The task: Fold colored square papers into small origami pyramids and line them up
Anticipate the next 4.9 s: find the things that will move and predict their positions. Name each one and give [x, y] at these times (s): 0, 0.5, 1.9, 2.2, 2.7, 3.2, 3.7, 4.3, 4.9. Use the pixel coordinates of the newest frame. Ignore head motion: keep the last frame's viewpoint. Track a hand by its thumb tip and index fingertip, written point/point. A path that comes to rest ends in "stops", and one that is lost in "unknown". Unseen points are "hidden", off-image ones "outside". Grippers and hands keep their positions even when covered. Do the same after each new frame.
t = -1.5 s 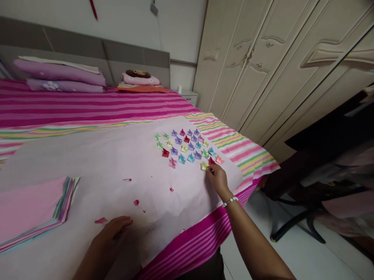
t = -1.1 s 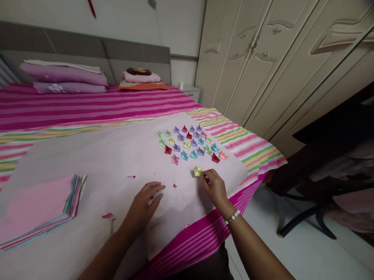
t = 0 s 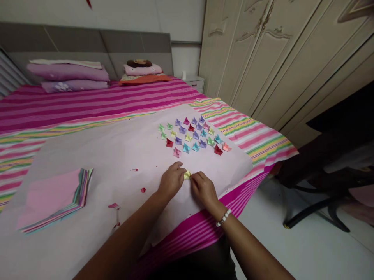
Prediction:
yellow origami pyramid: [187, 175] [191, 169] [208, 155] stops
pink square paper: [51, 194] [51, 194] [51, 194] [51, 194] [51, 194] [51, 194] [52, 194] [51, 193] outside
left hand: [182, 173]/[187, 172] [184, 173]/[189, 165] [100, 209]/[104, 203] [69, 204]/[71, 194] [65, 208]/[74, 194] [80, 206]/[75, 194] [81, 207]/[75, 195] [68, 206]/[76, 196] outside/[6, 227]
right hand: [194, 180]/[189, 181] [198, 173]/[194, 174] [162, 184]/[160, 185] [116, 202]/[109, 204] [86, 197]/[76, 198] [90, 200]/[75, 200] [89, 202]/[74, 198] [89, 203]/[75, 200] [86, 200]/[82, 189]

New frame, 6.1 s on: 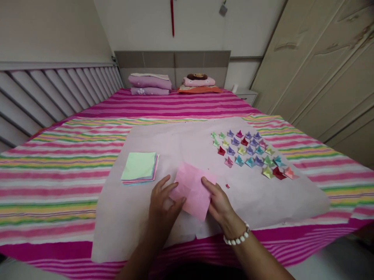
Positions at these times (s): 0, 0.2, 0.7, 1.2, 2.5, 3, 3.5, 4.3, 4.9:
pink square paper: [192, 191] [196, 194] [183, 191] [186, 198] [185, 191] [184, 196] [183, 187] [175, 187] [175, 188]
left hand: [181, 197]/[177, 184] [192, 202]/[184, 184] [180, 188]/[180, 188] [187, 194]/[189, 190] [186, 197]/[186, 184] [184, 197]/[188, 188] [184, 197]/[189, 195] [178, 194]/[180, 188] [184, 198]/[185, 190]
right hand: [201, 178]/[197, 179] [196, 181]/[192, 182] [191, 187]/[193, 174] [192, 189]/[192, 188] [195, 192]/[195, 171] [194, 210]/[187, 196] [189, 200]/[190, 201] [190, 206]/[189, 207] [189, 193]/[191, 195]

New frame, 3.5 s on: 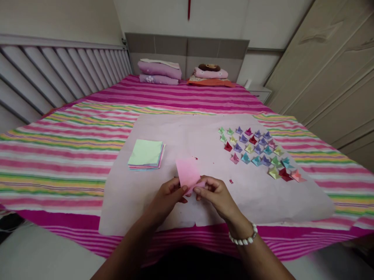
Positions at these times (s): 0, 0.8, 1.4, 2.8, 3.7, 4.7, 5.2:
pink square paper: [189, 176] [181, 175] [181, 176] [195, 188] [194, 189] [195, 188] [191, 188]
left hand: [190, 186]/[193, 184] [184, 182]/[186, 177] [189, 186]/[190, 180] [190, 190]/[190, 179] [188, 185]/[189, 188] [190, 185]/[191, 188] [190, 190]/[186, 173]
right hand: [194, 189]/[195, 190] [195, 194]/[193, 195] [194, 182]/[195, 185] [197, 181]/[199, 168] [190, 187]/[198, 195] [195, 187]/[197, 189] [194, 187]/[192, 190]

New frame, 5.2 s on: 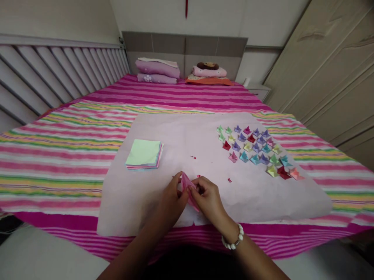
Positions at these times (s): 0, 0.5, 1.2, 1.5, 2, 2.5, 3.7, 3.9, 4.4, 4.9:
pink square paper: [189, 187] [190, 192] [188, 177] [188, 178] [190, 179] [190, 181] [192, 187] stops
left hand: [188, 189]/[184, 173] [182, 191]/[188, 179] [188, 180]/[186, 183] [191, 186]/[188, 184] [188, 190]/[182, 178] [188, 190]/[184, 174] [183, 191]/[190, 189] [185, 190]/[192, 188] [191, 191]/[191, 187] [190, 190]/[191, 182]
right hand: [192, 186]/[190, 190] [195, 186]/[193, 183] [191, 188]/[193, 182] [188, 189]/[194, 192] [191, 190]/[204, 197] [190, 192]/[208, 196] [196, 189]/[198, 185] [199, 189]/[198, 183] [194, 187]/[198, 188] [197, 186]/[200, 167]

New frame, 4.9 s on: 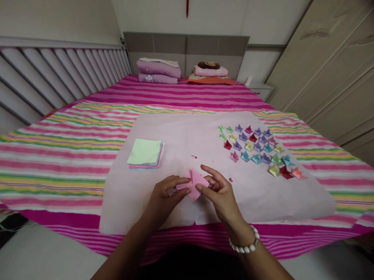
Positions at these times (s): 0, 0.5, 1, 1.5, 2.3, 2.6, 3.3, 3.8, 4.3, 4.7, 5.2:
pink square paper: [194, 184] [194, 183] [193, 188] [191, 190] [195, 185] [197, 187] [196, 186] [192, 180] [198, 184] [195, 180] [194, 175]
left hand: [190, 189]/[192, 181] [188, 188]/[190, 186] [192, 190]/[191, 189] [187, 181]/[192, 179] [194, 186]/[192, 188] [191, 185]/[185, 186] [191, 187]/[186, 187] [195, 184]/[196, 180] [198, 183]/[198, 175] [198, 191]/[197, 172] [197, 186]/[194, 184]
right hand: [197, 185]/[200, 166] [194, 189]/[193, 179] [194, 190]/[196, 191] [194, 187]/[197, 192] [196, 182]/[200, 189] [202, 176]/[200, 187] [195, 188]/[196, 184] [195, 182]/[192, 184] [200, 179]/[199, 176] [205, 174]/[200, 172] [198, 178]/[197, 179]

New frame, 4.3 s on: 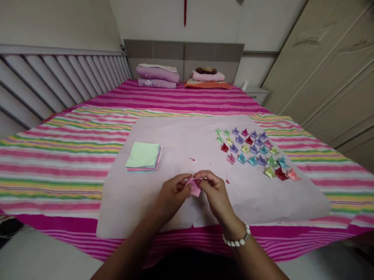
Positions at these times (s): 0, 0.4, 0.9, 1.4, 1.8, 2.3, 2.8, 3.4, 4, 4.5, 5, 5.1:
pink square paper: [195, 186] [191, 182] [191, 177] [191, 184] [189, 183] [192, 180] [192, 178] [192, 185] [192, 182] [195, 181] [192, 184] [192, 184]
left hand: [195, 185]/[195, 177] [194, 192]/[194, 174] [193, 187]/[191, 186] [192, 175]/[191, 179] [189, 173]/[188, 182] [186, 175]/[182, 164] [189, 182]/[187, 182] [191, 184]/[191, 182] [186, 185]/[192, 184] [195, 187]/[193, 184] [192, 189]/[193, 179] [191, 188]/[194, 179]
right hand: [197, 180]/[195, 178] [201, 175]/[196, 174] [194, 180]/[194, 180] [187, 189]/[189, 193] [185, 190]/[188, 195] [188, 188]/[191, 193] [188, 188]/[189, 189] [194, 187]/[195, 183] [198, 185]/[197, 182] [195, 185]/[197, 176] [194, 188]/[195, 179] [194, 187]/[194, 178]

